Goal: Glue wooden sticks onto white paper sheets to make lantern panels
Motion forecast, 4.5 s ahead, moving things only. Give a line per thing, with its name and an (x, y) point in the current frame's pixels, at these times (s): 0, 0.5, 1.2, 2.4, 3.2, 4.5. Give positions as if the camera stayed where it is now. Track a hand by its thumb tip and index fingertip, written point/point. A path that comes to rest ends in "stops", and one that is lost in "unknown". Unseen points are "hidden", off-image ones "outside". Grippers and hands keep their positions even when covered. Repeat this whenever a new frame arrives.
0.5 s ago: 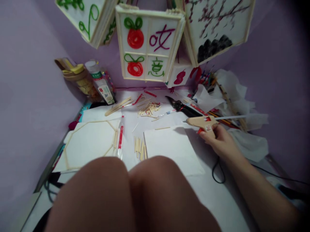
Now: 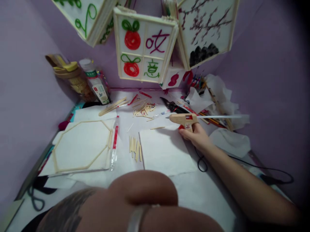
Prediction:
tan hot glue gun: (185, 120) (183, 122) (181, 125) (181, 124) (210, 113) (244, 126)
square white paper panel: (166, 151) (166, 151) (166, 151) (166, 151) (170, 145) (186, 117)
short wooden stick: (157, 128) (157, 128) (157, 128) (157, 128) (167, 118) (181, 120)

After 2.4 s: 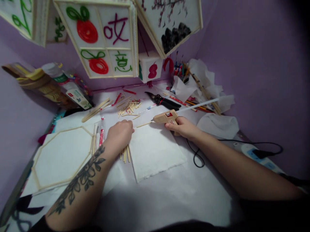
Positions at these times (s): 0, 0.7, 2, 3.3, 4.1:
tan hot glue gun: (167, 117) (189, 102) (215, 110) (212, 106) (212, 106)
square white paper panel: (156, 151) (152, 143) (152, 111) stops
short wooden stick: (143, 125) (148, 114) stops
left hand: (132, 129)/(131, 131) (134, 117)/(134, 117) (127, 119)/(124, 116) stops
right hand: (164, 125)/(163, 125) (177, 114)/(175, 113) (201, 123)/(208, 125) (200, 120)/(196, 118) (199, 120)/(194, 114)

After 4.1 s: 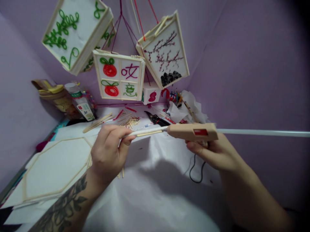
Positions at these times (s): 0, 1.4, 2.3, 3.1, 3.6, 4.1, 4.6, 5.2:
tan hot glue gun: (195, 133) (192, 135) (188, 140) (186, 143) (186, 143) (187, 142) (201, 138) (195, 135)
square white paper panel: (151, 130) (151, 133) (151, 138) (152, 140) (152, 141) (152, 139) (153, 135) (153, 133)
short wooden stick: (149, 133) (150, 136) (150, 141) (151, 144) (151, 145) (152, 144) (154, 139) (152, 136)
left hand: (133, 135)/(131, 133) (137, 137)/(135, 135) (141, 142)/(142, 139) (146, 146)/(147, 141) (145, 145)/(146, 141) (144, 145)/(146, 141) (138, 143)/(142, 139) (135, 137)/(135, 135)
right hand: (186, 142)/(182, 137) (185, 145)/(186, 146) (180, 149)/(190, 153) (179, 153)/(189, 158) (179, 153)/(188, 155) (181, 151)/(190, 156) (192, 148)/(200, 153) (191, 144)/(195, 148)

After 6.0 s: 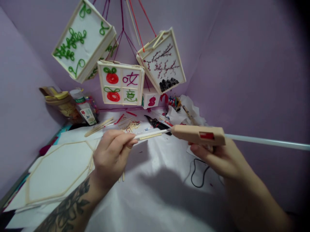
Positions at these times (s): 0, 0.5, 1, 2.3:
tan hot glue gun: (201, 135) (212, 133) (193, 143) (253, 109)
square white paper panel: (152, 134) (152, 138) (145, 139) (160, 193)
short wooden stick: (150, 137) (150, 135) (144, 129) (152, 157)
left hand: (134, 139)/(134, 137) (132, 136)/(130, 135) (126, 132)/(124, 132) (140, 159)/(142, 163)
right hand: (191, 145)/(189, 143) (196, 142)/(194, 141) (186, 153)/(192, 158) (231, 119)/(232, 118)

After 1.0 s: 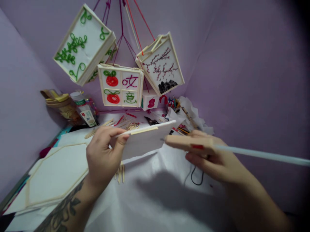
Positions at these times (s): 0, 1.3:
tan hot glue gun: (192, 144) (250, 111)
square white paper panel: (144, 140) (160, 195)
short wooden stick: (144, 130) (152, 159)
left hand: (126, 133)/(124, 134) (140, 161)/(142, 164)
right hand: (185, 155)/(191, 159) (228, 120)/(230, 119)

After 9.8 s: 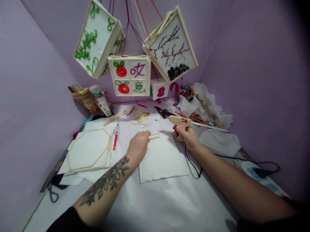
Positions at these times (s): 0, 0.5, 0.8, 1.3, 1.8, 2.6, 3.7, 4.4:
short wooden stick: (154, 138) (153, 135) (153, 135) (153, 135) (154, 136) (171, 168) (155, 156) (158, 162)
left hand: (147, 138)/(150, 137) (147, 137)/(146, 136) (146, 138)/(144, 136) (144, 136)/(145, 135) (145, 138)/(146, 137) (159, 167)/(164, 168) (146, 157)/(150, 158) (148, 162)/(151, 164)

